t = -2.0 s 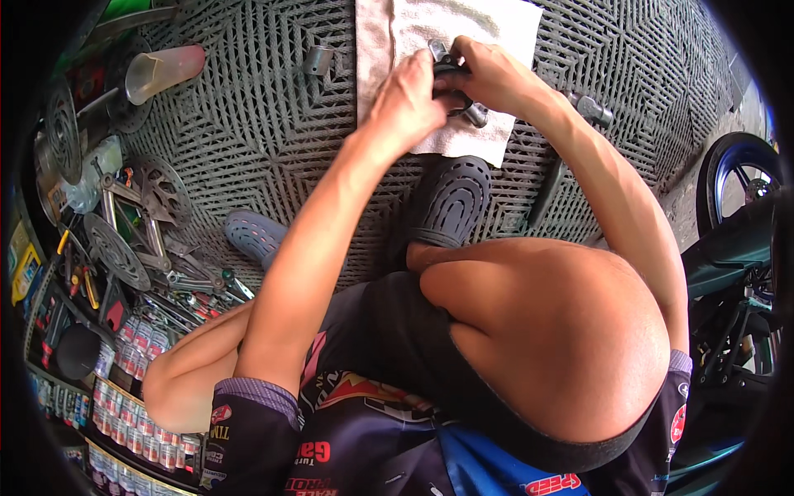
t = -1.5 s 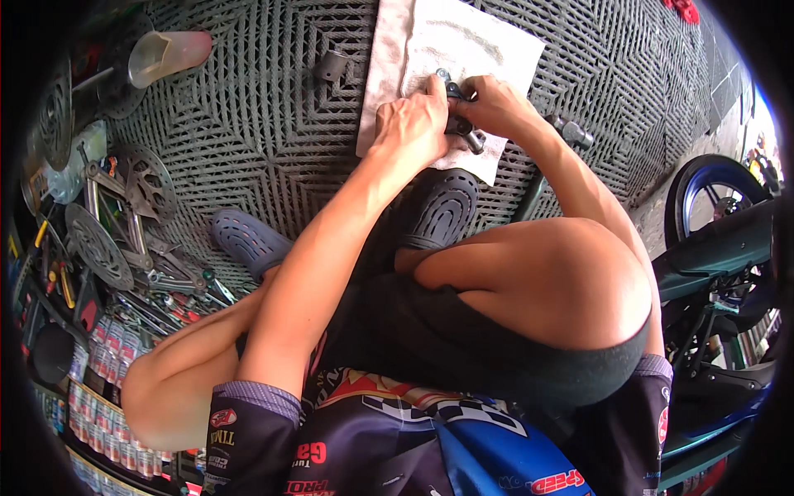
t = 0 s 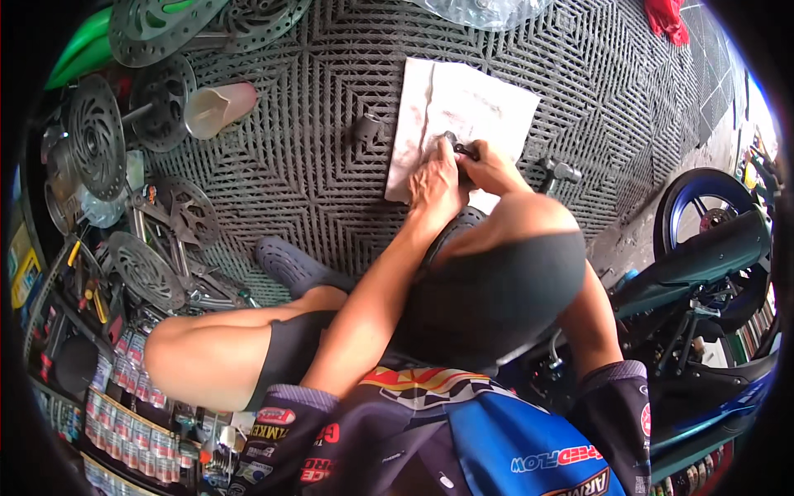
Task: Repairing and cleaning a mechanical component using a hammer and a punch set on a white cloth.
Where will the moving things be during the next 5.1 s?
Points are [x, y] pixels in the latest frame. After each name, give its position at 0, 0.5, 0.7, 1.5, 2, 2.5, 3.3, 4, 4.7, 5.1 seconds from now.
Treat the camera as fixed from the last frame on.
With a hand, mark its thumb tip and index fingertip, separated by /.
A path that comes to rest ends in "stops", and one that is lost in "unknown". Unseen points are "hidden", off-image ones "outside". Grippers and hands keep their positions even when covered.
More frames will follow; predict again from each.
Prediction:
black metal water pump housing: [462, 154] [480, 159] [483, 159] [445, 147] [449, 143] [450, 144] [452, 159] [454, 152] [465, 151] [460, 153]
left hand: [466, 176]/[443, 137] [483, 196]/[469, 143] [479, 191]/[478, 148] [444, 149]/[433, 131] [455, 148]/[424, 139] [440, 154]/[425, 152] [457, 174]/[432, 161] [454, 157]/[431, 151] [451, 158]/[440, 145] [451, 154]/[446, 147]
right hand: [455, 156]/[466, 155] [492, 183]/[490, 160] [495, 187]/[494, 161] [454, 160]/[466, 139] [449, 157]/[468, 146] [439, 163]/[460, 153] [442, 168]/[456, 175] [448, 166]/[465, 166] [454, 148]/[470, 152] [456, 153]/[470, 153]

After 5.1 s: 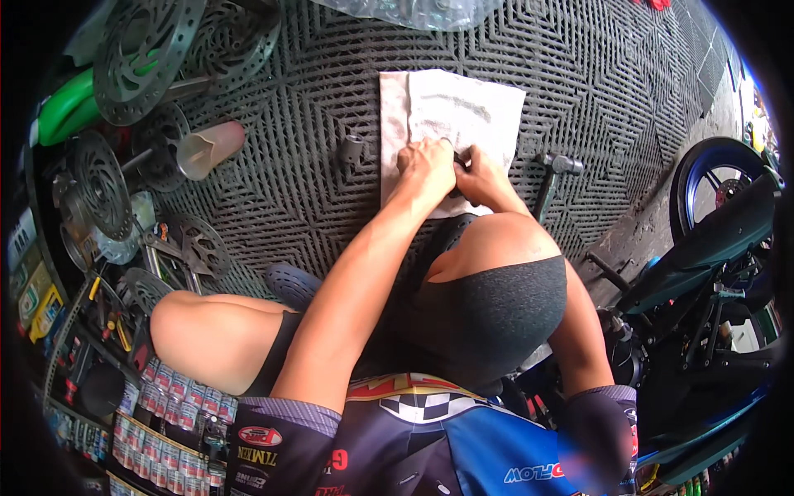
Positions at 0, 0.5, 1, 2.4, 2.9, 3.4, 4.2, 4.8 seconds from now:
steel socket: [352, 149] [352, 149] [352, 149] [352, 149] [352, 149] [324, 137] [452, 178] [439, 167]
left hand: [447, 166]/[442, 160] [445, 170]/[439, 162] [443, 166]/[432, 158] [407, 137]/[387, 131] [436, 144]/[423, 138] [342, 133]/[315, 120] [442, 175]/[453, 157] [439, 172]/[437, 151]
right hand: [453, 164]/[469, 163] [446, 168]/[461, 182] [440, 164]/[461, 173] [514, 216]/[524, 192] [454, 196]/[478, 160] [445, 185]/[465, 149] [452, 189]/[466, 155] [449, 189]/[463, 155]

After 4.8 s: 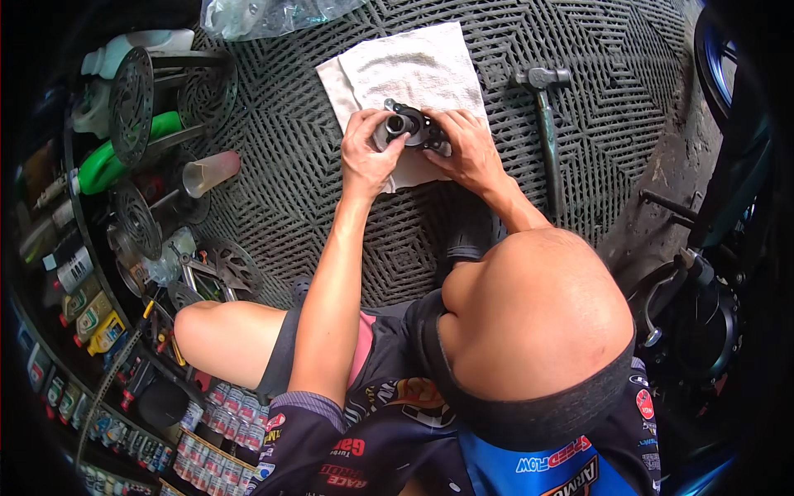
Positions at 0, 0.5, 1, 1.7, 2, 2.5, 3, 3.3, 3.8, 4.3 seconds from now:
black metal water pump housing: [419, 129] [424, 131] [435, 126] [435, 127] [436, 128] [432, 129] [427, 129] [430, 130] [433, 127] [427, 132]
ball-peen hammer: [547, 120] [547, 120] [547, 120] [547, 120] [547, 120] [547, 120] [547, 120] [547, 120] [547, 120] [551, 94]
left hand: [407, 136]/[395, 116] [413, 136]/[402, 115] [422, 135]/[404, 109] [426, 131]/[409, 113] [426, 133]/[411, 113] [424, 133]/[410, 115] [421, 138]/[409, 115] [419, 135]/[410, 111] [442, 130]/[421, 114] [444, 128]/[423, 115]
right hand: [431, 152]/[426, 111] [431, 152]/[426, 112] [436, 148]/[432, 109] [440, 148]/[434, 110] [439, 148]/[434, 109] [438, 150]/[432, 110] [427, 148]/[425, 108] [418, 140]/[424, 114] [542, 125]/[570, 114] [542, 103]/[548, 114]

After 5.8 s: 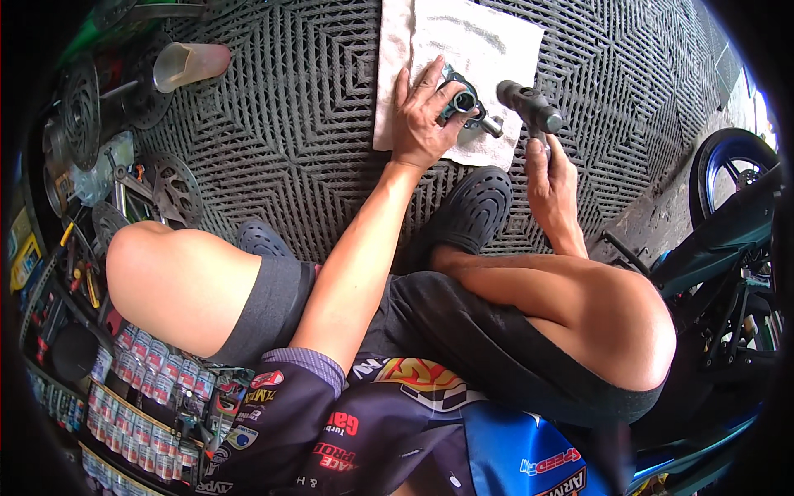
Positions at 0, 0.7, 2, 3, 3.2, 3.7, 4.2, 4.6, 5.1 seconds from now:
black metal water pump housing: [469, 108] [470, 108] [452, 101] [459, 98] [465, 109] [459, 102] [468, 110] [454, 103] [453, 103]
steel socket: [460, 103] [460, 104] [449, 106] [451, 105] [457, 100] [450, 108] [462, 98] [340, 58] [337, 84]
ball-peen hammer: [536, 126] [538, 124] [497, 128] [488, 120] [518, 121] [492, 125] [550, 110] [564, 120] [567, 128]
left hand: [477, 111]/[462, 90] [478, 112]/[462, 90] [471, 111]/[462, 85] [472, 110]/[459, 79] [475, 110]/[461, 82] [468, 106]/[463, 78] [481, 110]/[467, 82] [374, 59]/[357, 58] [361, 80]/[332, 73]
right hand: [535, 142]/[535, 144] [532, 140]/[531, 140] [497, 145]/[502, 138] [485, 131]/[492, 122] [504, 139]/[509, 131] [496, 137]/[500, 132] [541, 124]/[537, 126] [549, 132]/[571, 116] [445, 126]/[469, 88]

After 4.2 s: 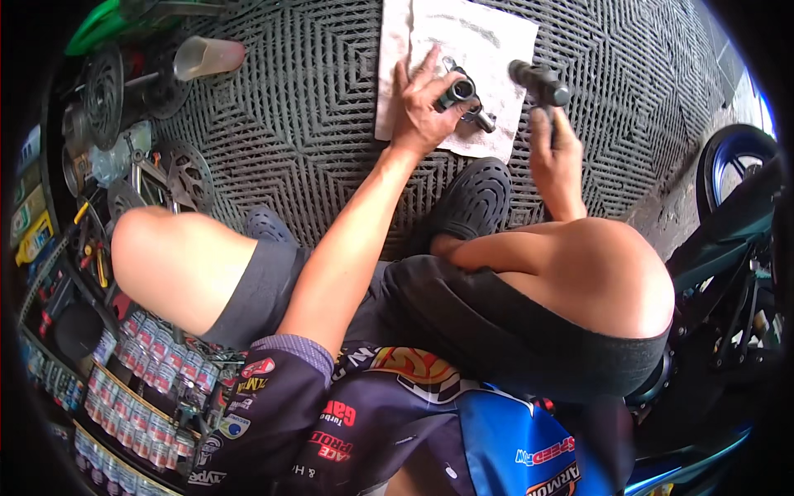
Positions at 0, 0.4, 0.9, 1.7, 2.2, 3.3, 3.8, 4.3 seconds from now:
black metal water pump housing: [465, 103] [451, 96] [450, 97] [490, 59] [458, 68] stops
steel socket: [459, 92] [343, 56] [342, 81] [265, 25] [375, 6] [448, 50] stops
ball-peen hammer: [543, 99] [562, 112] stops
left hand: [478, 102]/[464, 77] [373, 56]/[360, 56] [364, 77]/[338, 71] [287, 41]/[275, 40] [389, 22]/[386, 6] [449, 68]/[458, 38] [451, 74]/[457, 44] [454, 76]/[460, 44]
right hand: [533, 111]/[532, 116] [547, 123]/[568, 107] [443, 118]/[465, 81] [543, 23]/[444, 94] [451, 91]/[481, 54] stops

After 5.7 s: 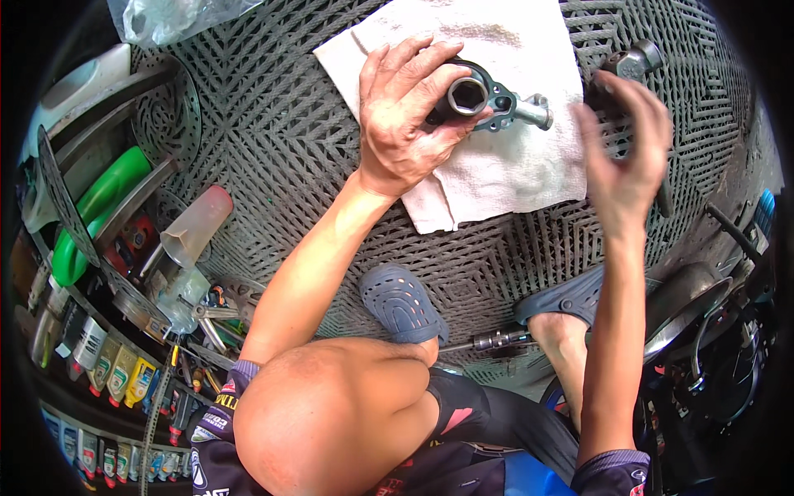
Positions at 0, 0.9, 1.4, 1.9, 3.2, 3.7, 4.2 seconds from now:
black metal water pump housing: [486, 99] [486, 101] [496, 103] [490, 105] [476, 92] [480, 94] [501, 67]
steel socket: [464, 98] [464, 97] [478, 95] [474, 91] [449, 84] [451, 84] [324, 24]
ball-peen hammer: [633, 77] [610, 152] [571, 155] [558, 144] [627, 153] stops
left hand: [475, 115]/[460, 72] [480, 114]/[465, 74] [484, 113]/[477, 66] [482, 108]/[472, 70] [460, 112]/[450, 64] [466, 106]/[460, 59] [310, 66]/[342, 23]
right hand: [569, 116]/[602, 79] [568, 224]/[574, 196] [522, 213]/[540, 192] [534, 217]/[550, 198] [519, 127]/[520, 91] [517, 127]/[515, 88] [534, 134]/[519, 114]

